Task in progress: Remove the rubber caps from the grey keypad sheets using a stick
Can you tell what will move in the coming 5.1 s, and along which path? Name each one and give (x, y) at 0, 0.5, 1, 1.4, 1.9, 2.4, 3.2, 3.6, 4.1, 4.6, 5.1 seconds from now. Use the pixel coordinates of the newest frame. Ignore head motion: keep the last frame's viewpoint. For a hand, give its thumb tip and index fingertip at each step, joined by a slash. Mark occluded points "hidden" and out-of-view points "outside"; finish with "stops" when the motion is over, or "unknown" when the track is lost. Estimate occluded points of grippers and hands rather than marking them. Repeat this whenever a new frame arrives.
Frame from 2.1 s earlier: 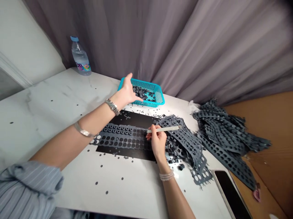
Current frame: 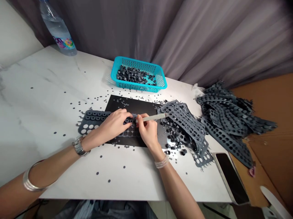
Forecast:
white stick tool: (153, 117) (150, 119) (163, 115) (153, 117) (148, 119) (157, 115) (152, 114) (154, 113) (152, 114) (149, 114) (155, 114)
grey keypad sheet: (120, 125) (120, 125) (127, 125) (124, 125) (123, 126) (126, 125) (125, 124) (126, 124) stops
handful of black rubber caps: (122, 106) (122, 109) (121, 112) (121, 112) (121, 112) (121, 113) (121, 112) (121, 111) (120, 111) (119, 110) (117, 109)
left hand: (131, 122)/(133, 119) (132, 121)/(133, 124) (122, 110)/(125, 107) (129, 115)/(134, 114) (131, 120)/(131, 123) (122, 106)/(124, 106) (133, 117)/(134, 116) (129, 109)/(130, 109) (129, 110)/(132, 109) (132, 116)/(131, 119) (120, 103)/(122, 103)
right hand: (139, 115)/(137, 122) (137, 117)/(134, 121) (149, 112)/(147, 119) (139, 115)/(138, 121) (136, 117)/(134, 120) (145, 111)/(142, 117) (139, 112)/(138, 118) (142, 110)/(140, 116) (138, 111)/(136, 117) (135, 112)/(133, 117) (142, 110)/(139, 116)

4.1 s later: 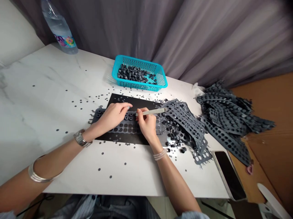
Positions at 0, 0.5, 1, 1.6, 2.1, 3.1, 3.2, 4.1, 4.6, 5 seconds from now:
white stick tool: (152, 112) (149, 112) (155, 112) (152, 115) (152, 115) (157, 114) stops
left hand: (130, 108)/(133, 107) (132, 114)/(132, 117) (121, 101)/(123, 101) (132, 119)/(133, 117) (129, 107)/(130, 107) (122, 101)/(133, 100) (122, 100)/(134, 100) (127, 112)/(136, 99) (117, 97)/(132, 101) (110, 94)/(130, 95)
right hand: (139, 109)/(137, 115) (136, 110)/(134, 115) (142, 109)/(140, 114) (138, 113)/(136, 119) (140, 112)/(137, 118) (144, 110)/(142, 116) stops

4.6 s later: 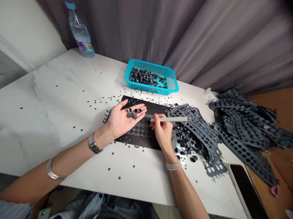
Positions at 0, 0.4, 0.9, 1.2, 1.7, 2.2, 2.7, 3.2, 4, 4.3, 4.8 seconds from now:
white stick tool: (169, 119) (169, 119) (169, 119) (169, 118) (173, 118) (160, 118) (159, 118) (163, 118) (160, 115) stops
handful of black rubber caps: (134, 113) (135, 111) (135, 109) (136, 72) hidden hidden hidden hidden hidden hidden hidden
left hand: (130, 100)/(143, 104) (124, 97)/(142, 98) (124, 97)/(141, 97) (129, 55)/(139, 61) (144, 107)/(145, 107) (138, 121)/(141, 121) (138, 121)/(140, 122) (134, 112)/(136, 111) (138, 111)/(137, 113) (140, 116)/(141, 114) (137, 110)/(138, 110)
right hand: (156, 115)/(153, 120) (156, 115)/(153, 120) (156, 115)/(153, 120) (157, 114)/(153, 119) (161, 112)/(156, 117) (147, 115)/(143, 121) (145, 116)/(142, 121) (150, 113)/(146, 120) (148, 111)/(144, 117) stops

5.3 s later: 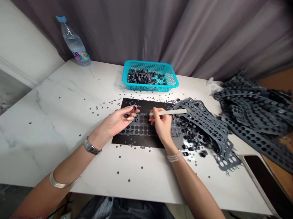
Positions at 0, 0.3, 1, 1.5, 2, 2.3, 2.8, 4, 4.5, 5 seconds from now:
white stick tool: (168, 112) (167, 112) (157, 111) (155, 110) (166, 112) (165, 112) (162, 113) (165, 113) stops
handful of black rubber caps: (130, 113) (128, 115) hidden hidden (126, 115) (124, 118) (122, 117) (124, 116) (124, 117) hidden
left hand: (133, 109)/(136, 107) (129, 108)/(127, 110) (138, 117)/(138, 114) (139, 115)/(139, 117) (131, 109)/(132, 107) (133, 110)/(132, 109) (127, 107)/(129, 108) (130, 110)/(131, 109) (129, 110)/(130, 108) (144, 48)/(141, 61)
right hand: (155, 108)/(152, 113) (153, 109)/(150, 114) (143, 110)/(141, 115) (142, 111)/(141, 116) (153, 108)/(149, 112) (151, 108)/(148, 113) (148, 111)/(145, 116) (151, 110)/(148, 115) stops

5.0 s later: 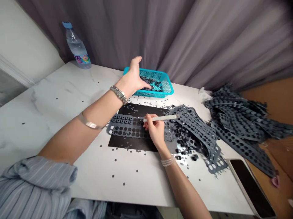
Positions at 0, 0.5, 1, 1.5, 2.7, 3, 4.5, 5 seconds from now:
white stick tool: (161, 118) (152, 118) (149, 119) (152, 118) (220, 127) (218, 127) (221, 129) (152, 115)
grey keypad sheet: (140, 128) (140, 127) (139, 127) (139, 126) (148, 126) (148, 126) (148, 126) (140, 126)
black rubber cap: hidden hidden hidden (122, 109) (161, 128) hidden hidden hidden
left hand: (144, 59)/(140, 68) (131, 122)/(134, 123) (131, 122)/(133, 127) (121, 111)/(123, 108) (160, 130)/(162, 128) (164, 128)/(163, 127) (143, 111)/(146, 111) (132, 118)/(135, 117)
right hand: (148, 114)/(145, 119) (139, 116)/(137, 124) (136, 117)/(134, 122) (140, 115)/(137, 121) (209, 110)/(198, 111) (205, 110)/(194, 111) (208, 110)/(200, 107) (140, 112)/(136, 118)

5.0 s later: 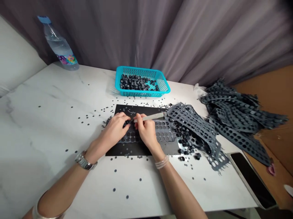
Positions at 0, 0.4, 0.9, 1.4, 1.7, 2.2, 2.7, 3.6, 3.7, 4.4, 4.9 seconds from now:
white stick tool: (150, 117) (148, 118) (151, 117) (161, 116) (178, 118) (204, 123) (148, 116) (144, 117) (144, 117) (152, 118) (152, 118)
left hand: (129, 122)/(132, 120) (129, 122)/(131, 123) (127, 117)/(126, 116) (124, 114)/(124, 114) (125, 114)/(128, 115) (160, 138)/(168, 121) (125, 123)/(130, 119) (126, 124)/(131, 125) (126, 124)/(130, 126) (115, 114)/(118, 114) (116, 115)/(117, 115)
right hand: (138, 115)/(134, 121) (135, 116)/(132, 123) (136, 115)/(132, 121) (149, 111)/(143, 116) (165, 109)/(157, 112) (187, 107)/(179, 107) (134, 115)/(131, 122) (131, 118)/(129, 124) (130, 118)/(128, 124) (138, 114)/(134, 119) (137, 114)/(133, 120)

